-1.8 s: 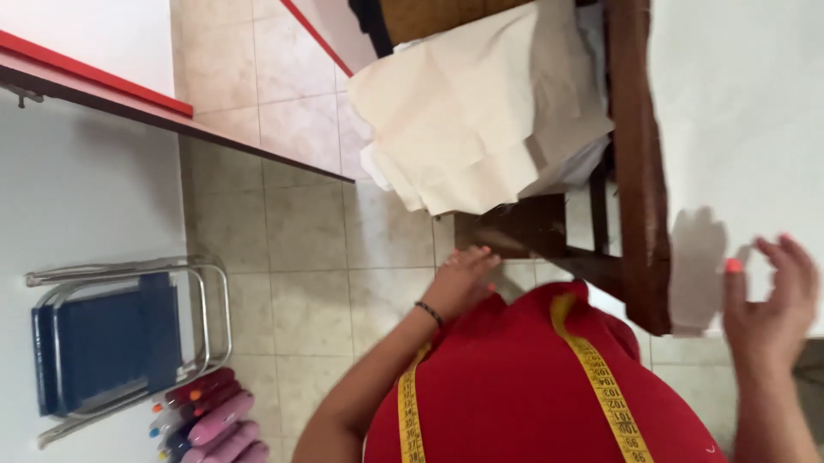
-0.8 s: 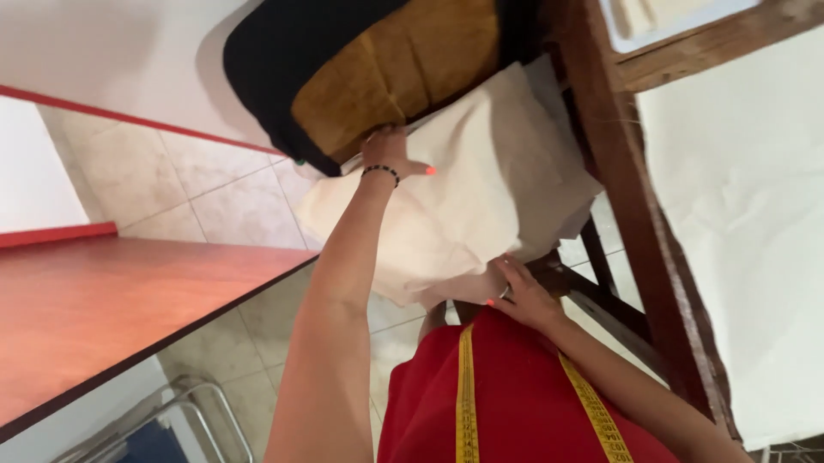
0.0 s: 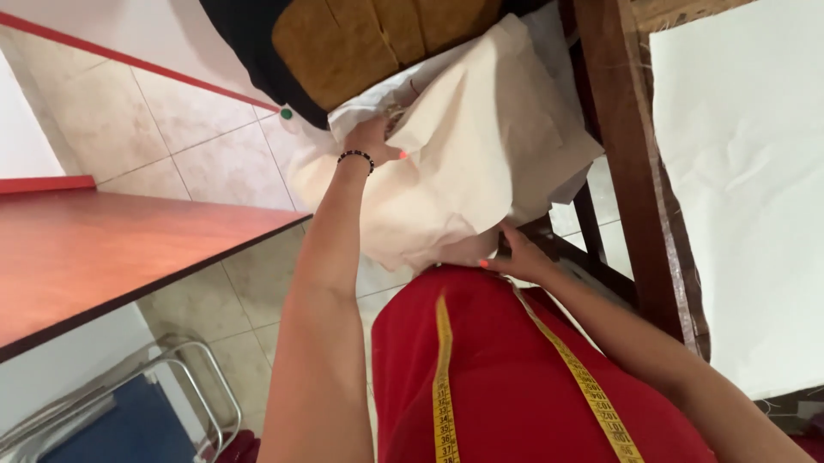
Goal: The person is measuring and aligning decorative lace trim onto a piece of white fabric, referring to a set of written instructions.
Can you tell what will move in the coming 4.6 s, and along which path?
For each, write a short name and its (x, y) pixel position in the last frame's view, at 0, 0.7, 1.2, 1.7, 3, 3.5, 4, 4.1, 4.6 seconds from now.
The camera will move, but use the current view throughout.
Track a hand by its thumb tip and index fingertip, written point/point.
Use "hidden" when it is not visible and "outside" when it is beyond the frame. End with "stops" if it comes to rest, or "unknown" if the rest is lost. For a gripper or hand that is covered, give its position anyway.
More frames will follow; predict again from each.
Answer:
cream fabric sheet: (444, 167) (456, 272) (421, 264) (449, 232) stops
lace trim with gold braid: hidden (399, 146) (399, 146) (397, 133) (398, 147) (365, 178) (387, 193) (393, 190) (379, 158)
fringed cream lace strip: hidden hidden hidden hidden hidden hidden (423, 163) (436, 158) (558, 98)
tangle of gold cord: hidden (379, 136) (379, 136) (377, 131) (382, 142) (350, 166) (377, 171) (382, 167) (388, 132)
clear plastic bag of trims: hidden (462, 143) (462, 143) (462, 143) (484, 127) (500, 135) (506, 140) stops
left hand: (406, 152)/(388, 124) (452, 320)/(471, 307) (441, 307)/(457, 288) (405, 182)/(381, 145) (403, 176)/(409, 128) (374, 187)/(360, 160) (369, 211)/(396, 162) (362, 209)/(399, 152) (356, 176)/(369, 137)
right hand: (476, 264)/(497, 218) (472, 309)/(477, 305) (435, 132)/(428, 112) (422, 122)/(414, 105) (475, 167)/(513, 139) (537, 161)/(543, 139) (445, 189)/(456, 113) (452, 180)/(457, 155) (642, 74)/(654, 66)

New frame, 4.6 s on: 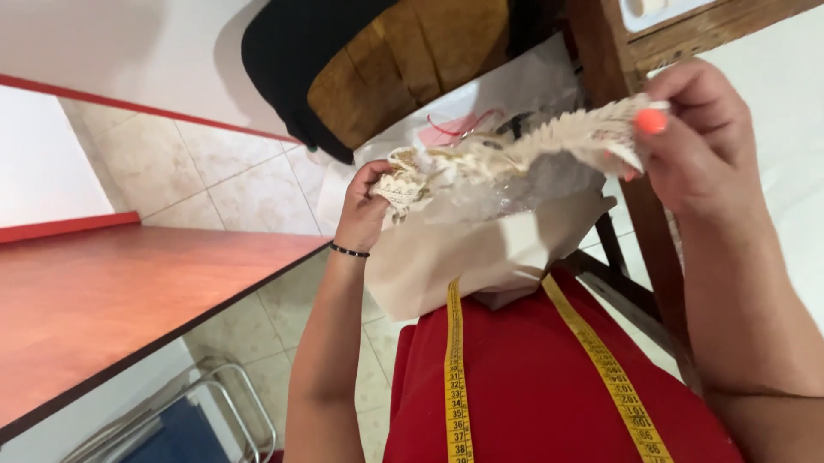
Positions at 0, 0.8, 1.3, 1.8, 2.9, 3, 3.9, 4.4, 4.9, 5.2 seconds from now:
lace trim with gold braid: (402, 188) (463, 149) (446, 145) (430, 147) hidden hidden hidden hidden (392, 213) (392, 213)
scalloped cream lace strip: hidden hidden (454, 99) (442, 112) (465, 148) (472, 146) (564, 130) (682, 162) (703, 189) (635, 171)
fringed cream lace strip: (566, 132) (689, 41) (512, 134) (476, 200) hidden hidden hidden hidden hidden hidden
tangle of gold cord: (409, 165) hidden hidden hidden hidden hidden (469, 219) stops
left hand: (381, 206)/(392, 170) (499, 155)/(502, 132) (454, 171)/(471, 116) (443, 183)/(432, 109) (450, 203)/(458, 162) (433, 181)/(441, 189) (411, 198)/(415, 137) (445, 181)/(448, 166) (553, 227)/(575, 211) (498, 156)/(499, 144)
right hand: (639, 117)/(650, 109) outside/(763, 42) (530, 134)/(530, 94) (502, 147)/(503, 142) (521, 132)/(515, 120) (523, 135)/(517, 125) (749, 41)/(751, 61) (784, 174)/(800, 175) outside (816, 174)/(817, 176)

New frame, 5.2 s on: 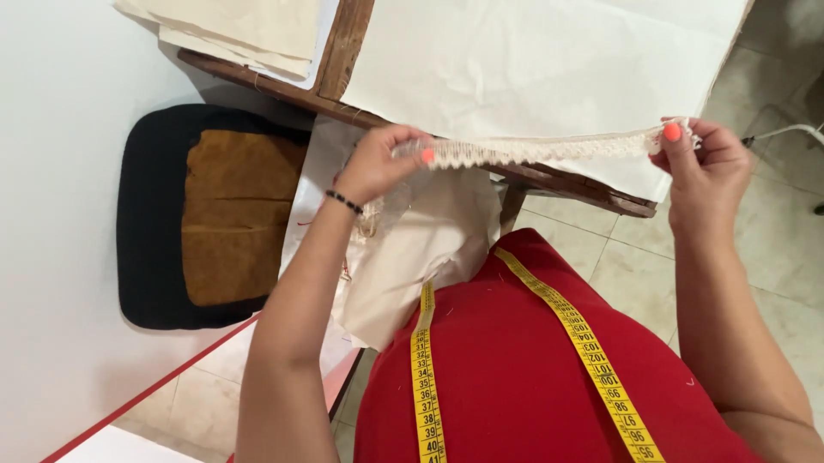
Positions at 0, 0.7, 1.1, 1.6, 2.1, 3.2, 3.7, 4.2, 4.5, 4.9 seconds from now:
lace trim with gold braid: (352, 199) (352, 199) (352, 199) (351, 120) (303, 68) (456, 21) (530, 189) (674, 189) (732, 201) outside
scalloped cream lace strip: (547, 149) (455, 131) (416, 187) (397, 197) (415, 184) stops
tangle of gold cord: (366, 225) (366, 225) (366, 225) (366, 225) (332, 174) hidden (380, 195) stops
left hand: (434, 154)/(434, 145) (352, 95)/(349, 93) (341, 183)/(337, 182) (353, 233)/(352, 223) (381, 192)/(369, 181) (423, 150)/(427, 153) (538, 160)/(471, 171) (584, 140)/(557, 150) (504, 149)/(472, 151) (735, 203)/(684, 173)
right hand: (671, 124)/(674, 127) (566, 175)/(575, 170) (487, 183)/(488, 175) (415, 162)/(419, 140) (423, 96)/(429, 87) (640, 6)/outside (589, 187)/(596, 154) (590, 237)/(594, 215) (669, 221)/(665, 200) (658, 203)/(702, 148)

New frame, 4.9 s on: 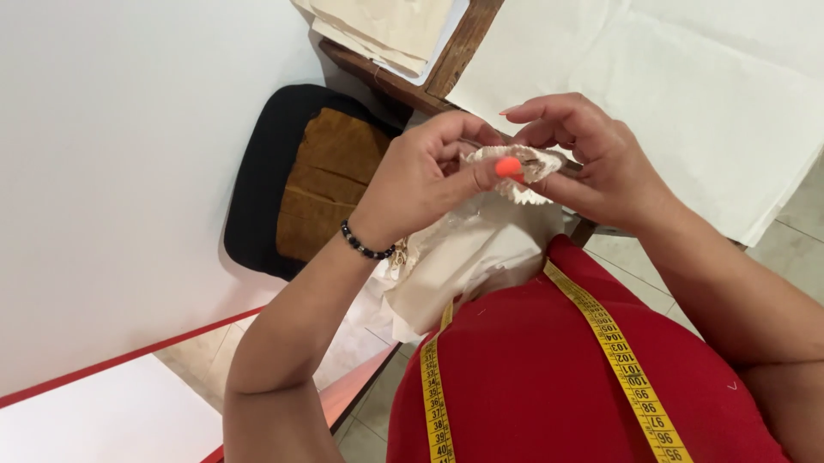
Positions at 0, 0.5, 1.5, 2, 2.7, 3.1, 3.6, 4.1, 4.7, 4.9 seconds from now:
lace trim with gold braid: (515, 170) (522, 167) (500, 175) (497, 168) (508, 144) (549, 146) (538, 180) (542, 135) (530, 69) (554, 113)
left hand: (507, 167)/(502, 149) (482, 159)/(501, 159) (474, 146)/(481, 141) (482, 139)/(473, 146) (483, 85)/(461, 101) (466, 117)/(518, 112) (485, 187)/(479, 215) (516, 167)/(505, 138) outside (446, 21)/(432, 17)
right hand: (524, 171)/(519, 117) (531, 192)/(529, 147) (514, 160)/(499, 164) (504, 149)/(499, 138) (519, 144)/(507, 138) (510, 171)/(507, 121) (498, 223)/(484, 176) (484, 192)/(474, 170) (552, 227)/(575, 228) (635, 271)/(621, 249)

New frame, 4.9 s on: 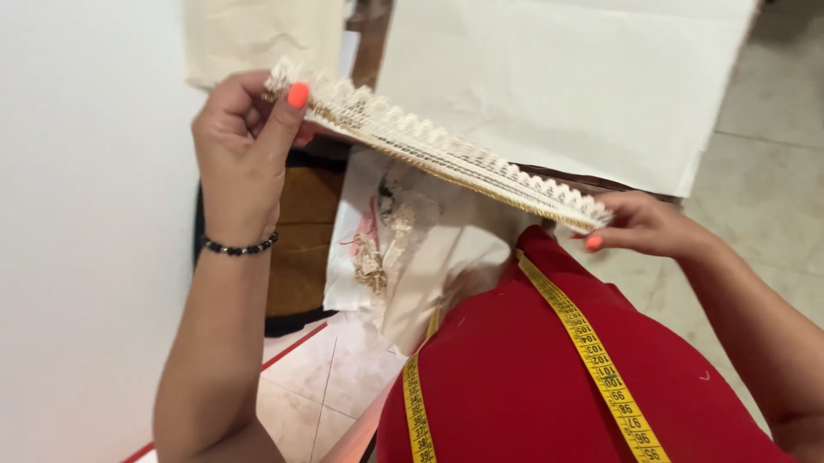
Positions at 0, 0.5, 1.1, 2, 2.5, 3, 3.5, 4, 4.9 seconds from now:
lace trim with gold braid: (438, 152) (531, 139) (526, 157) (537, 142) (538, 98) (533, 97) (535, 98) (532, 93) (535, 99)
left hand: (302, 91)/(291, 86) (380, 106)/(364, 109) (363, 120)/(353, 123) (374, 110)/(367, 122) (370, 69)/(365, 76) (407, 94)/(388, 64) (408, 94)/(382, 64) stops
right hand: (590, 247)/(572, 228) (694, 168)/(690, 172) (691, 186)/(694, 184) (705, 159)/(711, 158) (712, 114)/(717, 114) (713, 121)/(720, 124) (724, 127)/(729, 126) (711, 120)/(718, 121) (737, 129)/(708, 142)

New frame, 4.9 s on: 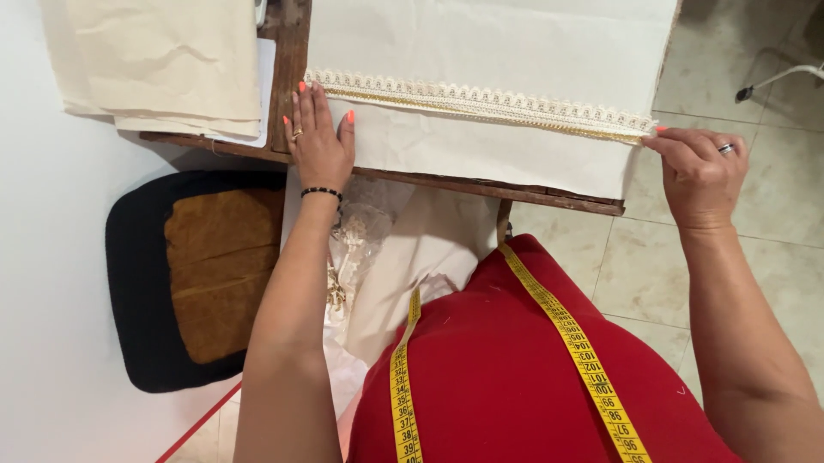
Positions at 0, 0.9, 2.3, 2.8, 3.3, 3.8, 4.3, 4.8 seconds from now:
lace trim with gold braid: (479, 108) (477, 103) (478, 104) (474, 108) (463, 109) (465, 103) (452, 71) (435, 108)
left hand: (348, 115)/(315, 84) (347, 113)/(316, 83) (347, 116)/(315, 88) (343, 117)/(312, 89) (312, 94)/(328, 74) (342, 86)/(334, 82) (373, 207)/(372, 206) (625, 124)/(612, 148)
right hand: (673, 129)/(647, 143) (640, 133)/(651, 136) (679, 123)/(673, 152) (675, 141)/(676, 135) (618, 136)/(629, 107) (614, 131)/(627, 120) outside (291, 67)/(302, 60)

